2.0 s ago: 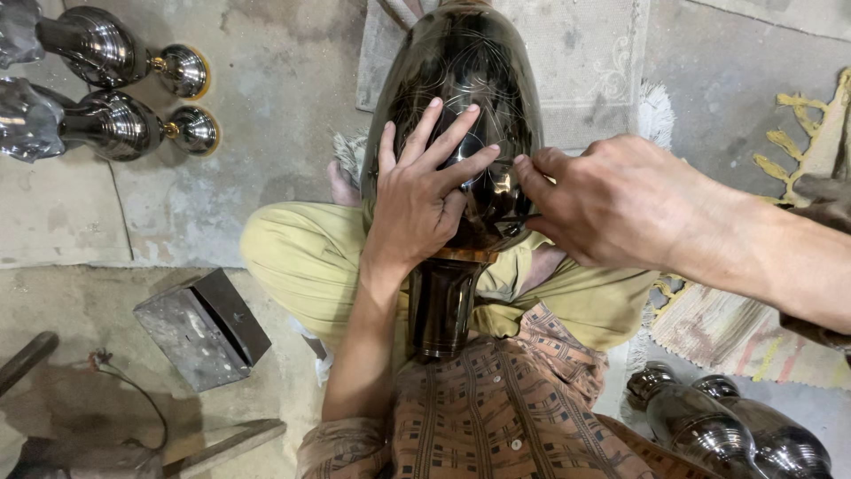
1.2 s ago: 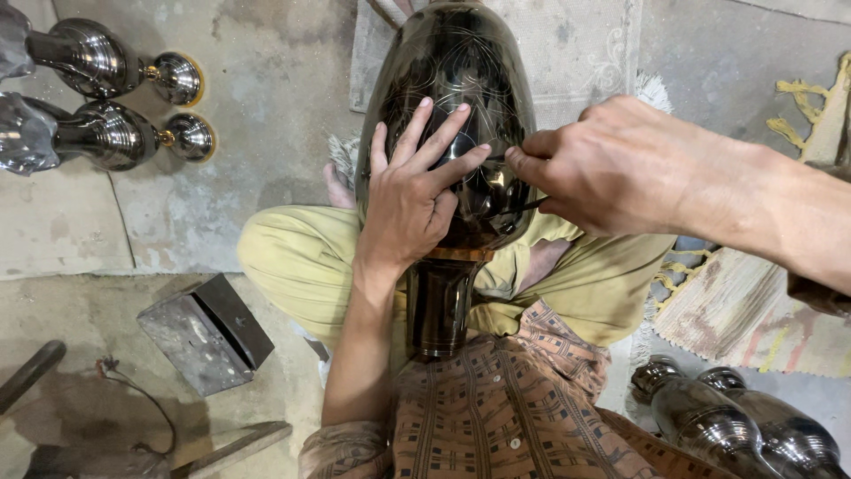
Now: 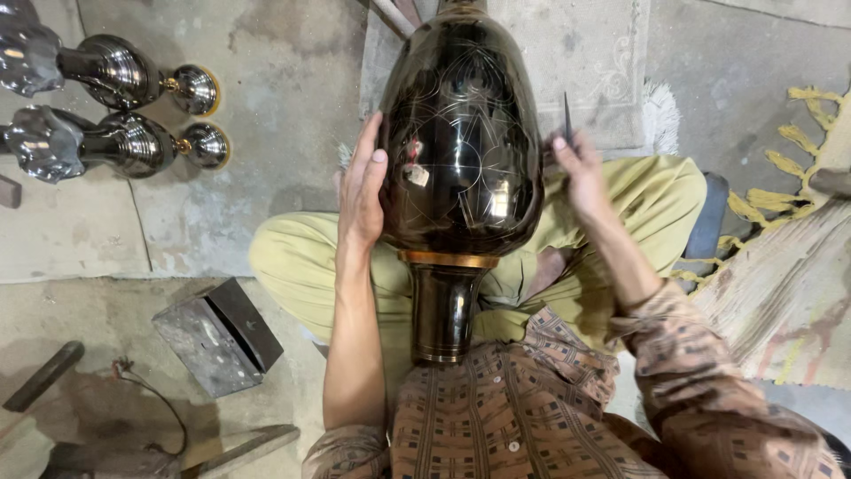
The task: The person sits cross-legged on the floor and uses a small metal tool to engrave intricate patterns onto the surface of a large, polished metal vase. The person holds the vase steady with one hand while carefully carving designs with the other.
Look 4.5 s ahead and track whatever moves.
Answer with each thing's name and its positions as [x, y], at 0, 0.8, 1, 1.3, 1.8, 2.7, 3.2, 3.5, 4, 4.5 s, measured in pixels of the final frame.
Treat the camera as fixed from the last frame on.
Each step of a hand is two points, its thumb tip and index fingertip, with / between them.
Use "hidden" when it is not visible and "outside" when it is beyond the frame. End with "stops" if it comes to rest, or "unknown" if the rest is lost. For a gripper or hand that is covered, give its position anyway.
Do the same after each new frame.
large engraved black metal vase: [459, 157] [448, 157] [451, 156] [447, 157] [446, 158] stops
black metal divider compass: [565, 130] [580, 161] [582, 166] [568, 154] [563, 148] [519, 149] [484, 175] [485, 177] [498, 179] [503, 176]
left hand: [378, 151]/[374, 114] [355, 175]/[358, 137] [419, 198]/[416, 169] [501, 226]/[500, 181] [499, 230]/[500, 173] [468, 212]/[457, 169] [414, 183]/[425, 148] stops
right hand: [553, 136]/[543, 139] [567, 168]/[549, 169] [566, 187]/[567, 155] [557, 180]/[561, 123] [548, 176]/[541, 117] [535, 145]/[489, 125] [499, 194]/[539, 220] [500, 211]/[535, 226] [519, 208]/[528, 194] [539, 192]/[504, 178]

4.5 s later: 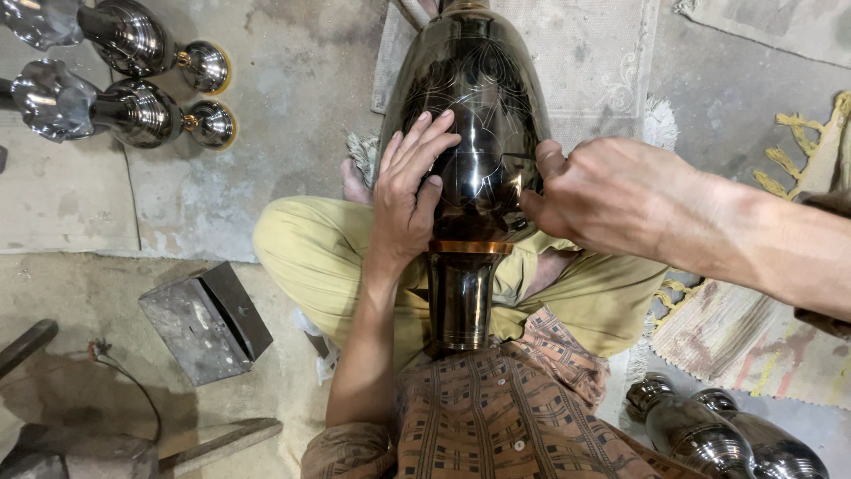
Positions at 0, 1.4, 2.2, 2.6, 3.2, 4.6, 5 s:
black metal divider compass: [528, 170] [526, 171] [538, 184] [539, 183] [547, 179] [576, 150] [607, 163]
left hand: [435, 176]/[455, 135] [429, 182]/[455, 139] [473, 186]/[506, 147] [470, 191]/[504, 151] [469, 192]/[503, 152] [369, 167]/[378, 137] [418, 182]/[400, 146]
right hand: [563, 188]/[528, 173] [574, 190]/[545, 187] [545, 197]/[532, 159] [559, 177]/[547, 167] [572, 163]/[540, 155] [570, 165]/[567, 161] [585, 186]/[591, 150]

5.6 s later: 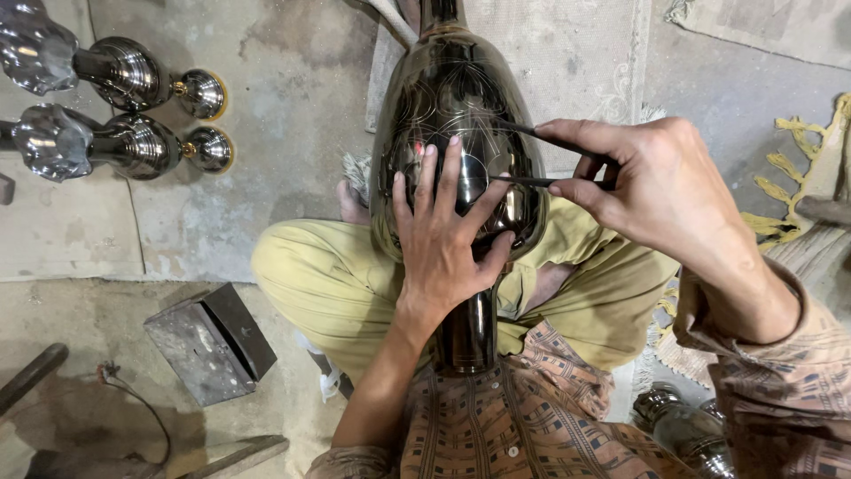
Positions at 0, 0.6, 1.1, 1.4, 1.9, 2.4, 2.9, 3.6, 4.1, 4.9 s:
black metal divider compass: [569, 160] [564, 159] [559, 160] [557, 160] [519, 164] [498, 179] [500, 181] [499, 180] [512, 182] [524, 183]
left hand: [508, 236]/[503, 183] [506, 235]/[504, 184] [506, 236]/[504, 183] [506, 236]/[503, 182] [475, 213]/[456, 169] [426, 208]/[444, 151] [425, 208]/[444, 152] [423, 208]/[443, 151] [422, 208]/[445, 154] [461, 211]/[493, 161]
right hand: [562, 182]/[547, 134] [554, 180]/[537, 132] [554, 176]/[533, 131] [553, 180]/[529, 132] [543, 150]/[489, 138] [509, 201]/[547, 217] [514, 221]/[554, 219] [509, 210]/[524, 206] [565, 197]/[529, 185] [554, 220]/[569, 208]

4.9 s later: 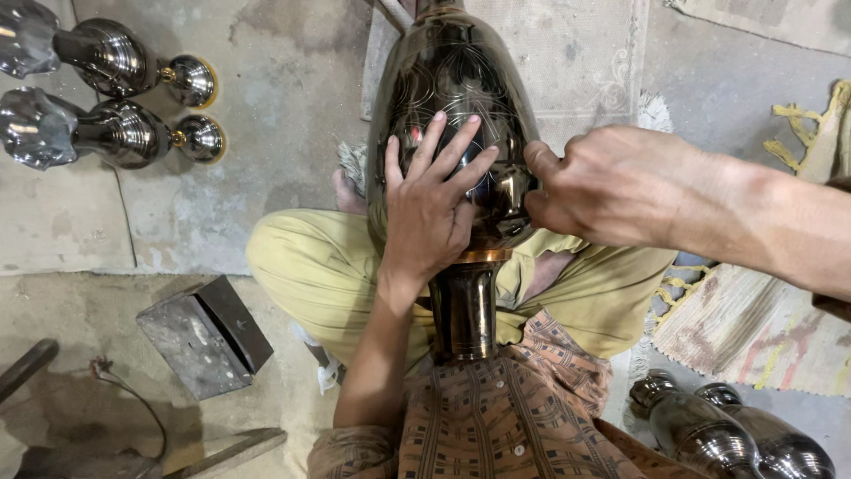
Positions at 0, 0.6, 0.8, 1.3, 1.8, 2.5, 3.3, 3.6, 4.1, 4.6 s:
black metal divider compass: [527, 173] [533, 167] [530, 168] [531, 170] [530, 166] [529, 170] [564, 145] [565, 149] [588, 165] [582, 148]
right hand: [557, 211]/[572, 199] [549, 204]/[563, 180] [552, 185]/[561, 158] [544, 202]/[586, 193] [550, 175]/[523, 124] [565, 198]/[575, 166] [554, 154]/[548, 158] [564, 168]/[554, 163] [577, 191]/[599, 127] [568, 175]/[562, 117]

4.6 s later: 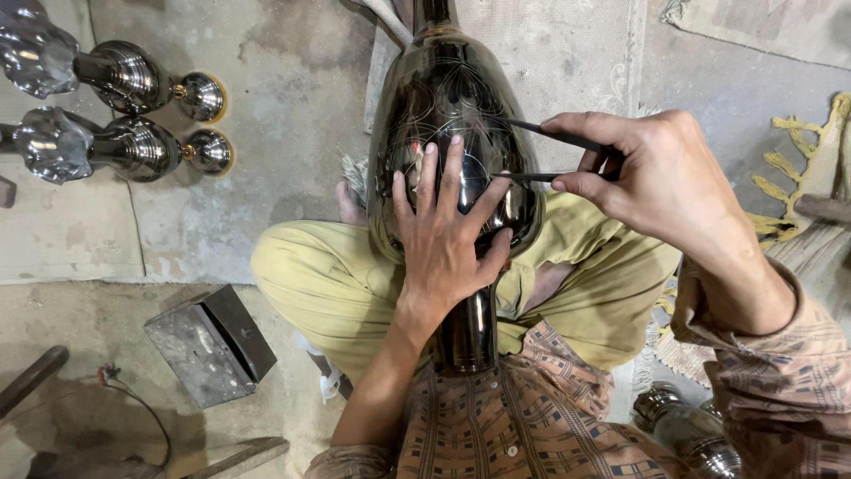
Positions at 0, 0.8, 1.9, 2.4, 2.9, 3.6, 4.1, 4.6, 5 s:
black metal divider compass: [574, 157] [566, 158] [502, 182] [498, 180] [508, 182] [502, 183] [515, 182] [513, 181] [521, 183]
left hand: [506, 232]/[504, 179] [506, 231]/[505, 181] [430, 203]/[443, 149] [427, 199]/[444, 146] [426, 202]/[443, 146] [425, 201]/[449, 146] [428, 202]/[452, 147] [447, 205]/[483, 163] [454, 205]/[489, 166]
right hand: [562, 183]/[555, 127] [555, 181]/[541, 130] [499, 206]/[547, 217] [520, 201]/[551, 222] [538, 194]/[553, 193] [511, 207]/[522, 199] [545, 218]/[542, 199] [551, 221]/[514, 194] [536, 222]/[551, 181]

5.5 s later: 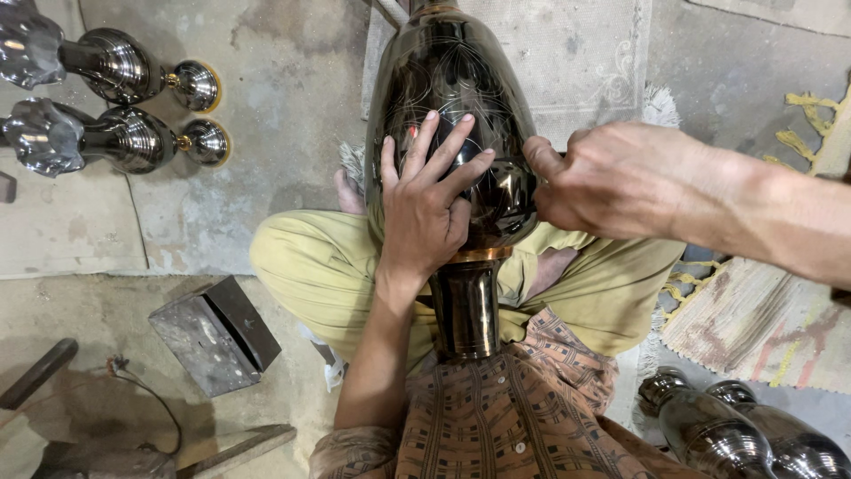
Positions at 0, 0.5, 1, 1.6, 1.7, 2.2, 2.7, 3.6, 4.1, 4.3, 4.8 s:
black metal divider compass: [529, 168] [525, 165] [526, 163] [529, 172] [529, 172] [569, 174] [558, 132] [585, 158] [571, 148] stops
left hand: [453, 197]/[491, 156] [453, 195]/[491, 156] [451, 195]/[490, 154] [451, 195]/[490, 154] [450, 194]/[489, 153] [437, 172]/[449, 124] [406, 156]/[372, 111] [485, 207]/[474, 184] [515, 222]/[505, 174] stops
right hand: [558, 199]/[592, 199] [548, 186]/[571, 167] [548, 166]/[533, 119] [549, 170]/[523, 119] [548, 173]/[516, 125] [535, 211]/[500, 150] [550, 136]/[536, 134] [573, 186]/[589, 120] [558, 173]/[542, 119] stops

